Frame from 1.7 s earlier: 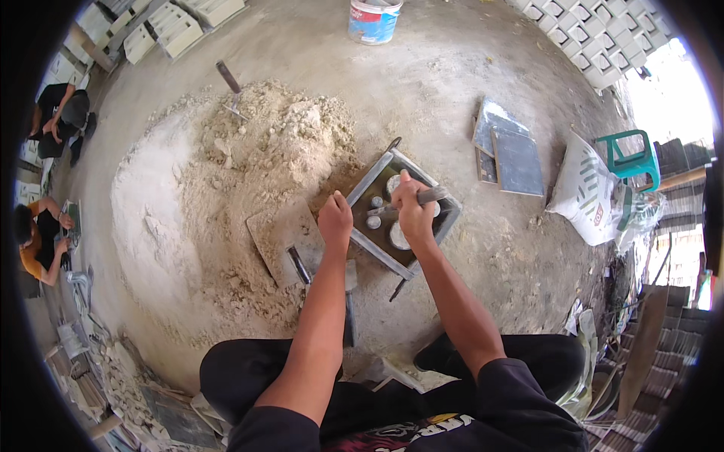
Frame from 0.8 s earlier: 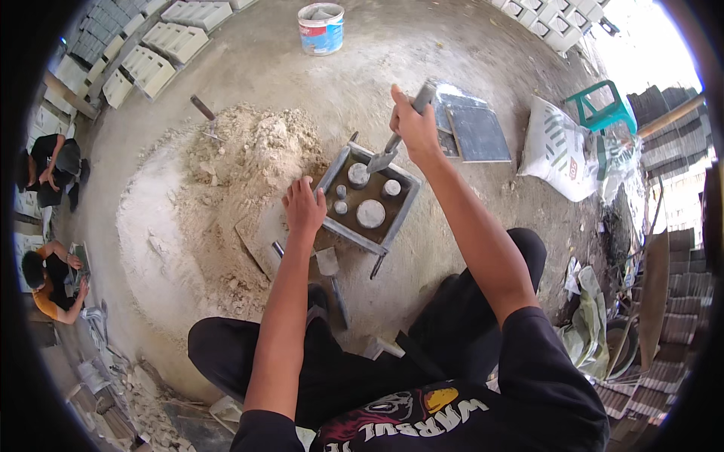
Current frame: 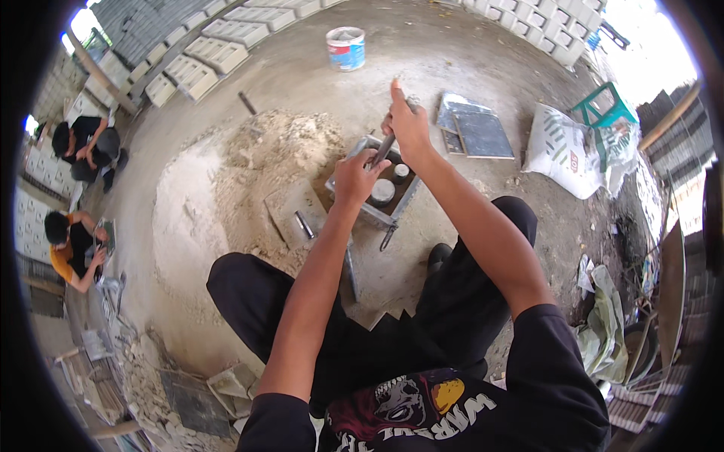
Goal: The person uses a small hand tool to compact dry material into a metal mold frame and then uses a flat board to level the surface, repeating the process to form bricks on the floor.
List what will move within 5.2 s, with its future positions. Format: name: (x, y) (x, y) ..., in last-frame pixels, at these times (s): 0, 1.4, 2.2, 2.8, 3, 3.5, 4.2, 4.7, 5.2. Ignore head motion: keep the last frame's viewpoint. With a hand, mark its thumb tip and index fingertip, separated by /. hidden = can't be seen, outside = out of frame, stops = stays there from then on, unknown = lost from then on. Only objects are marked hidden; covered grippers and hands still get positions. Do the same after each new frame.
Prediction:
metal tamping rod with flat head: (389, 140) (421, 136) (419, 147) (419, 156) (416, 153) (417, 151) (413, 169) (401, 187) (393, 184)
left hand: (386, 163)/(374, 153) (330, 184)/(321, 194) (326, 185)/(324, 205) (327, 183)/(326, 204) (327, 185)/(328, 205) (327, 185)/(330, 205) (328, 184)/(332, 201) stops
right hand: (391, 86)/(391, 115) (414, 128)/(420, 140) (418, 128)/(422, 147) (425, 141)/(424, 158) (422, 138)/(423, 154) (419, 131)/(421, 149) (416, 153)/(416, 170) (394, 176)/(400, 190) (383, 174)/(391, 188)

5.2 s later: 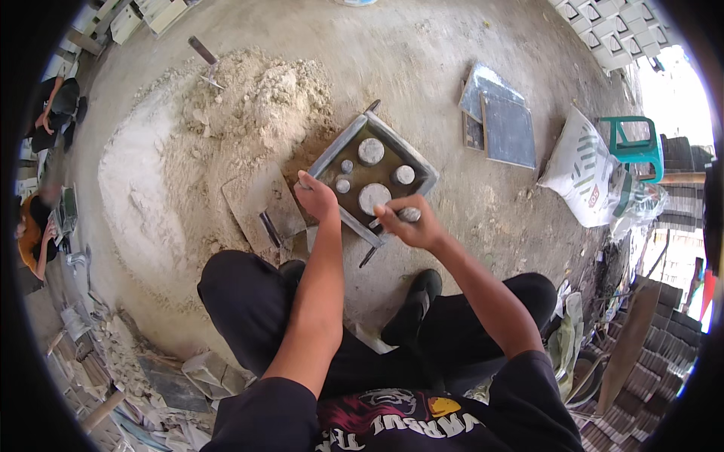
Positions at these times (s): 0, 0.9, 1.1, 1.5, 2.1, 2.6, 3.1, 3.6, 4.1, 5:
metal tamping rod with flat head: (389, 219) (365, 214) (343, 226) (320, 220) (219, 237) (237, 249) (228, 255) (227, 255) (226, 268) (226, 268)
flat square board with handle: (262, 208) (262, 208) (262, 208) (262, 208) (264, 205) (273, 196) (295, 226) (285, 222) (275, 219) (308, 226)
left hand: (300, 173)/(302, 181) (305, 185)/(301, 171) (310, 198)/(304, 184) (328, 205)/(312, 174) (236, 230)/(231, 238) (256, 249)/(251, 252) (234, 241)/(232, 239) (232, 255)/(227, 251) (223, 256)/(218, 253) (238, 235)/(241, 227)
right hand: (377, 205)/(386, 221) (353, 180)/(355, 194) (337, 196)/(344, 200) (298, 133)/(310, 170) (256, 215)/(275, 210) (265, 213)/(282, 210) (274, 234)/(293, 227) (269, 228)/(284, 228) (260, 235)/(277, 232) (290, 241)/(311, 234)

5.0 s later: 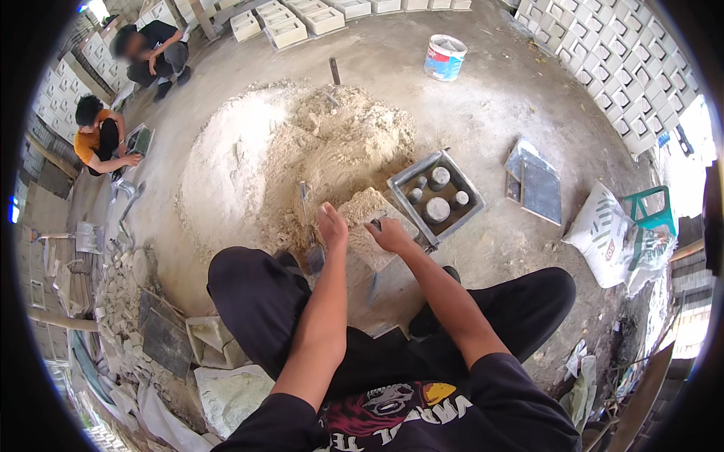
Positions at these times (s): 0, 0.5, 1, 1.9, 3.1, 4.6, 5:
flat square board with handle: (377, 226) (367, 223) (433, 197) (434, 191) (380, 202) (382, 212) (473, 235)
left hand: (327, 203)/(324, 205) (317, 209)/(318, 211) (343, 205)/(337, 204) (342, 222)/(329, 216) (309, 233)/(307, 235) (338, 199)/(336, 198) (418, 207)/(411, 199)
right hand: (365, 224)/(380, 229) (364, 222)/(378, 227) (431, 190)/(446, 199) (431, 172)/(446, 186) (374, 195)/(392, 206) (385, 210)/(396, 219) (470, 230)/(481, 241)

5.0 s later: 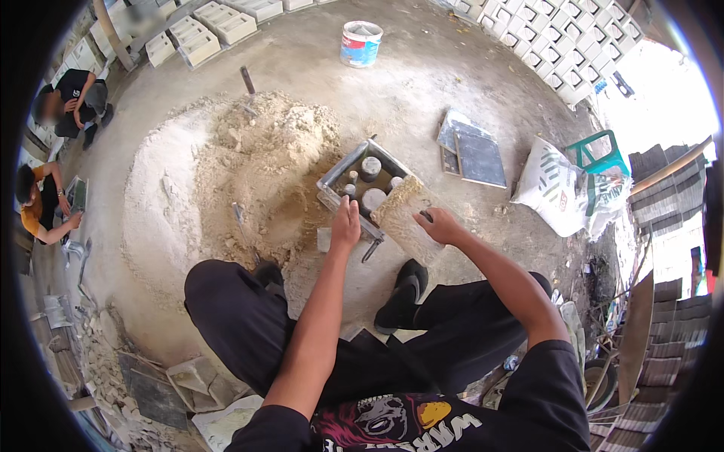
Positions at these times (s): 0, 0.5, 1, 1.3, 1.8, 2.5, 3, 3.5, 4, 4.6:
flat square board with handle: (414, 219) (420, 223) (417, 217) (425, 208) (305, 234) (295, 236) (292, 231) (360, 202) (406, 187) (388, 179)
left hand: (351, 203)/(344, 196) (384, 220)/(373, 206) (377, 219)/(368, 208) (343, 212)/(337, 204) (251, 248)/(254, 250) (265, 246)/(260, 242) (246, 237)/(244, 236) (286, 208)/(288, 205) (334, 202)/(337, 200) (332, 198)/(338, 198)
right hand: (411, 215)/(424, 222) (418, 217)/(430, 225) (406, 201)/(423, 212) (408, 187)/(431, 198) (292, 229)/(311, 237) (286, 227)/(298, 235) (290, 229)/(302, 236) (362, 199)/(377, 206) (405, 188)/(419, 186) (389, 182)/(402, 173)

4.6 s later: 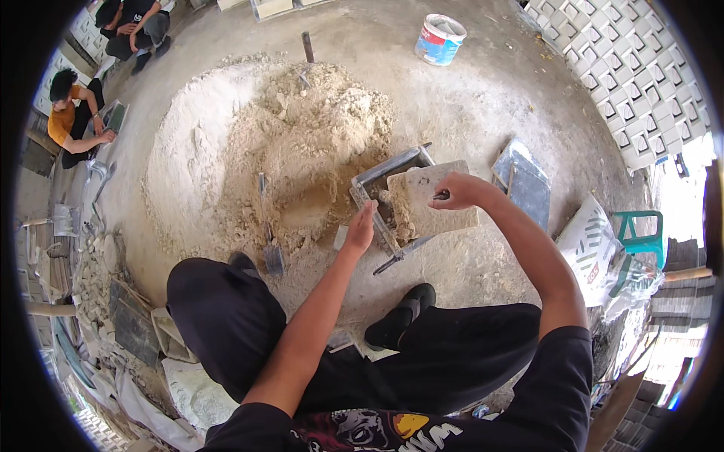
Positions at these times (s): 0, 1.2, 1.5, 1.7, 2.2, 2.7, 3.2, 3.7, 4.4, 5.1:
flat square board with handle: (431, 200) (327, 246) (318, 235) (312, 233) (330, 214) (397, 198) (404, 194) (417, 175) (350, 193) (321, 189)
left hand: (367, 201)/(375, 200) (289, 224)/(295, 226) (287, 226)/(296, 229) (281, 221)/(290, 226) (269, 199)/(274, 195) (353, 183)/(358, 183) (369, 166)/(370, 167) (420, 142)/(414, 151) (310, 178)/(320, 186) (273, 215)/(274, 219)
right hand: (431, 204)/(448, 198) (318, 231)/(330, 249) (310, 220)/(320, 237) (308, 216)/(319, 228) (324, 208)/(329, 224) (405, 185)/(392, 195) (412, 174)/(401, 176) (443, 160)/(435, 161) (346, 181)/(344, 196) (320, 199)/(325, 194)

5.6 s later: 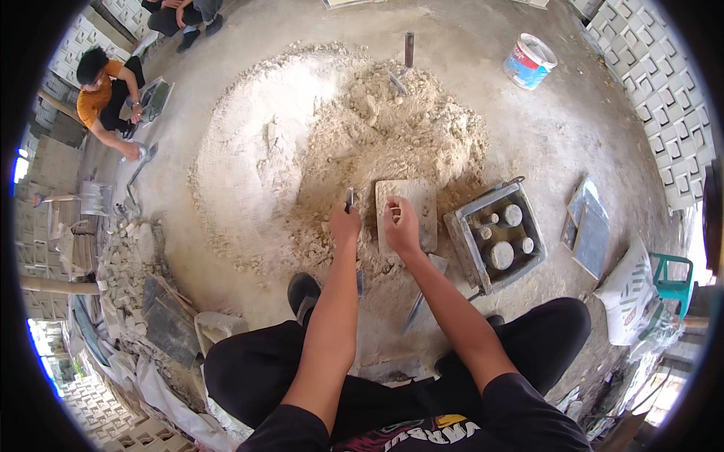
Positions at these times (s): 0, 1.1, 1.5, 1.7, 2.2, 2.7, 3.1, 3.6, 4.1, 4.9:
metal tamping rod with flat head: (353, 237) (549, 246) (639, 272) (647, 275) (610, 234) (594, 233) (578, 235) (582, 246) (576, 240) (574, 211)
left hand: (355, 207)/(348, 210) (544, 264)/(527, 250) (586, 246)/(575, 239) (575, 260)/(564, 250) (512, 213)/(503, 198) (506, 194)/(491, 180) (484, 202)/(469, 202) stops
right hand: (388, 209)/(389, 199) (459, 268)/(458, 268) (604, 261)/(587, 284) (617, 266)/(600, 289) (594, 224)/(578, 242) (579, 211)/(566, 230) (566, 223)/(553, 240) (571, 231)/(558, 248) (567, 238)/(554, 253) (560, 203)/(550, 219)

